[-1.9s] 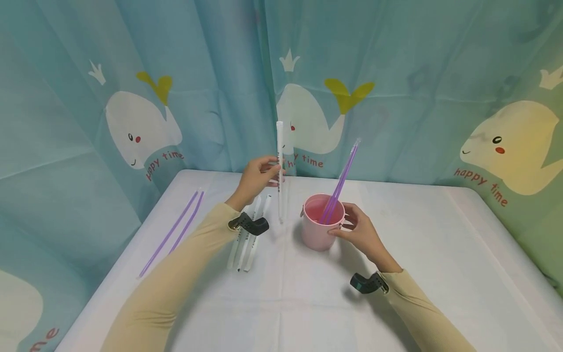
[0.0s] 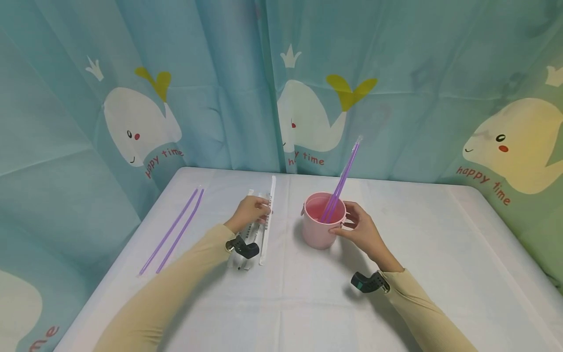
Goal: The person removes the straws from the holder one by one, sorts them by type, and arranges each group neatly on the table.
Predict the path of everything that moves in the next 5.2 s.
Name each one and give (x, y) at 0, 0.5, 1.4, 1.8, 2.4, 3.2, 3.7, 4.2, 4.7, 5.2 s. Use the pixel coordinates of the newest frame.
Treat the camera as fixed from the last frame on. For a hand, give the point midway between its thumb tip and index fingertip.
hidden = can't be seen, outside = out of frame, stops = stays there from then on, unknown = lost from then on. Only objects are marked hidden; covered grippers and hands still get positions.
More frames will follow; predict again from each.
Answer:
white paper-wrapped straw: (267, 219) (270, 223) (269, 227) (270, 229) (271, 241) stops
left hand: (269, 208) (272, 213) (271, 216) (270, 216) (273, 203) (292, 175) (317, 167) (337, 179) (340, 186) (338, 185)

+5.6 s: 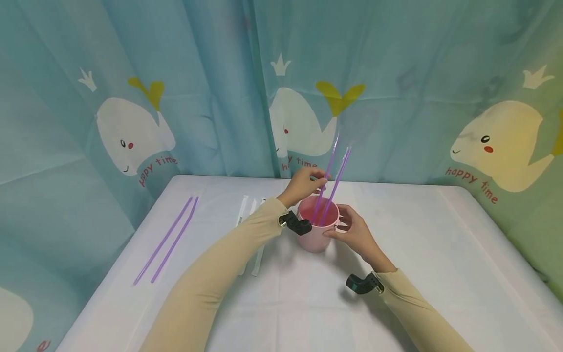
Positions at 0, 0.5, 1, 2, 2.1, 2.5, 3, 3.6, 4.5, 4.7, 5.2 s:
purple straw in clear wrapper: (326, 176) (323, 172) (317, 167) (290, 157) (286, 159) (270, 171) (245, 183) (216, 200) (196, 214) (194, 219) (191, 227)
left hand: (328, 180) (327, 169) (322, 154) (293, 149) (288, 151) (271, 161) (247, 174) (217, 189) (197, 207) (195, 211) (191, 220)

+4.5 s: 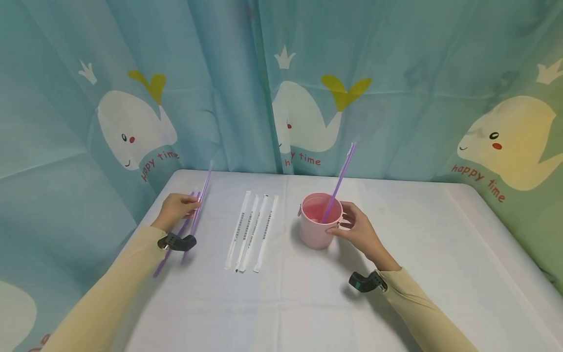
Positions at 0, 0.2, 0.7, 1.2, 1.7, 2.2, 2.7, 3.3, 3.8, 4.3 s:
purple straw in clear wrapper: (198, 211) (196, 216) (193, 223) (190, 231) stops
left hand: (199, 203) (197, 207) (193, 216) (192, 222) (193, 223) (191, 217) (197, 195) (224, 179) (255, 168) (292, 163)

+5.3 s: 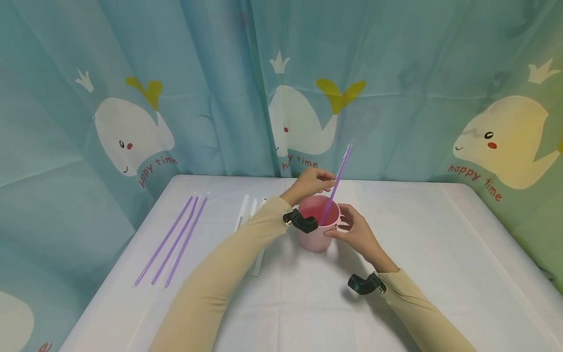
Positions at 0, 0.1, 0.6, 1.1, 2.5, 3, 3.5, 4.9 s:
purple straw in clear wrapper: (336, 185) (336, 185) (334, 185) (329, 181) (312, 156) (297, 138) (270, 155) (206, 216)
left hand: (335, 181) (337, 184) (337, 190) (332, 184) (317, 146) (302, 130) (271, 145) (207, 205)

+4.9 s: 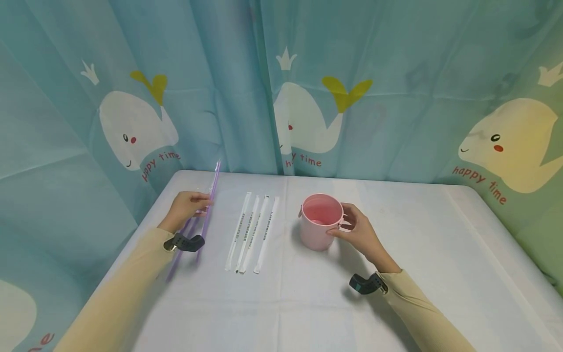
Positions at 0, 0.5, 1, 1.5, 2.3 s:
purple straw in clear wrapper: (208, 212) (205, 224) (203, 230) (206, 230) (201, 234)
left hand: (210, 201) (206, 214) (205, 219) (207, 221) unknown

